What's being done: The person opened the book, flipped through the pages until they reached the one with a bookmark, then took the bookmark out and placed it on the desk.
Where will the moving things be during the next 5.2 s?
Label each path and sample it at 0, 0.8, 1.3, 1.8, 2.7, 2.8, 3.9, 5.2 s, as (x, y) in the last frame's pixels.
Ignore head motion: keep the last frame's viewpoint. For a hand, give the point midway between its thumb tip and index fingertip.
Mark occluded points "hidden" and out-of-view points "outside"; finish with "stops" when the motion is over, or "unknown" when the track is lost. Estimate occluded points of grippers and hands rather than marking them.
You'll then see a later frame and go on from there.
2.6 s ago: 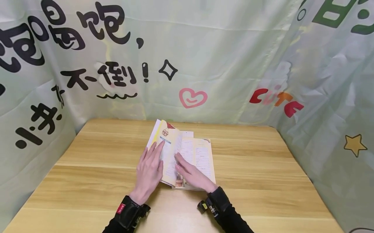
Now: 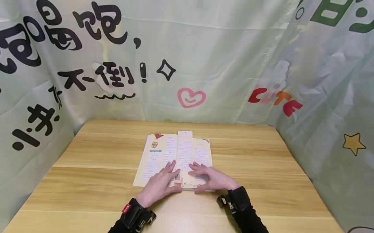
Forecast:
right hand: (195, 183) (197, 186) (200, 179) (202, 173) (208, 162) (209, 162) (208, 152) (188, 162)

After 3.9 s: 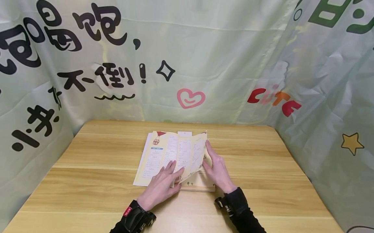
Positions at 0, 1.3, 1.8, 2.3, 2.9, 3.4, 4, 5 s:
left hand: (185, 177) (182, 162) (175, 157) (166, 155) (165, 168) (177, 174) (182, 180) (183, 181)
right hand: (207, 152) (188, 162) (183, 168) (179, 175) (179, 179) (183, 180) (186, 183) (191, 187)

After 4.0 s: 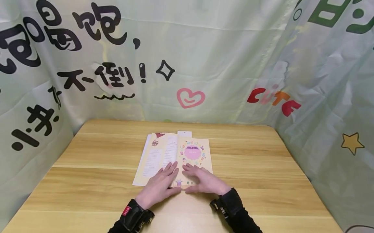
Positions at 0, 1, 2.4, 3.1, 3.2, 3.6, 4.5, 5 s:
right hand: (186, 183) (191, 186) (197, 187) (201, 183) (202, 182) (204, 177) (205, 165) (202, 158)

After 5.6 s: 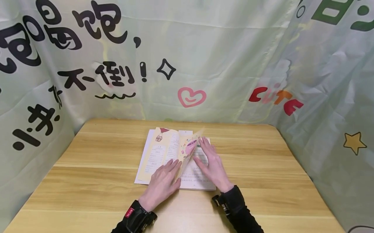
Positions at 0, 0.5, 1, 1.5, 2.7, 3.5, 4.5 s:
cream paper bookmark: (186, 133) (186, 133) (186, 133) (186, 133) (186, 133) (186, 133) (184, 152)
left hand: (183, 172) (175, 156) (166, 153) (172, 162) unknown
right hand: (199, 150) (184, 149) (176, 153) (177, 161) (192, 145) (198, 141) (194, 140)

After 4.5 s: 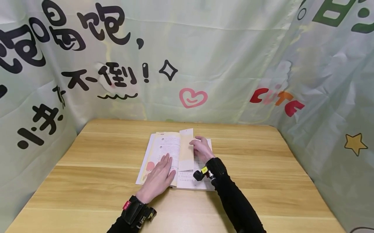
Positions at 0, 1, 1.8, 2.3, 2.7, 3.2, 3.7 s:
cream paper bookmark: (186, 150) (186, 149) (207, 146) (222, 148) (224, 150) stops
right hand: (195, 141) (194, 143) (216, 140) (232, 142) (233, 144) stops

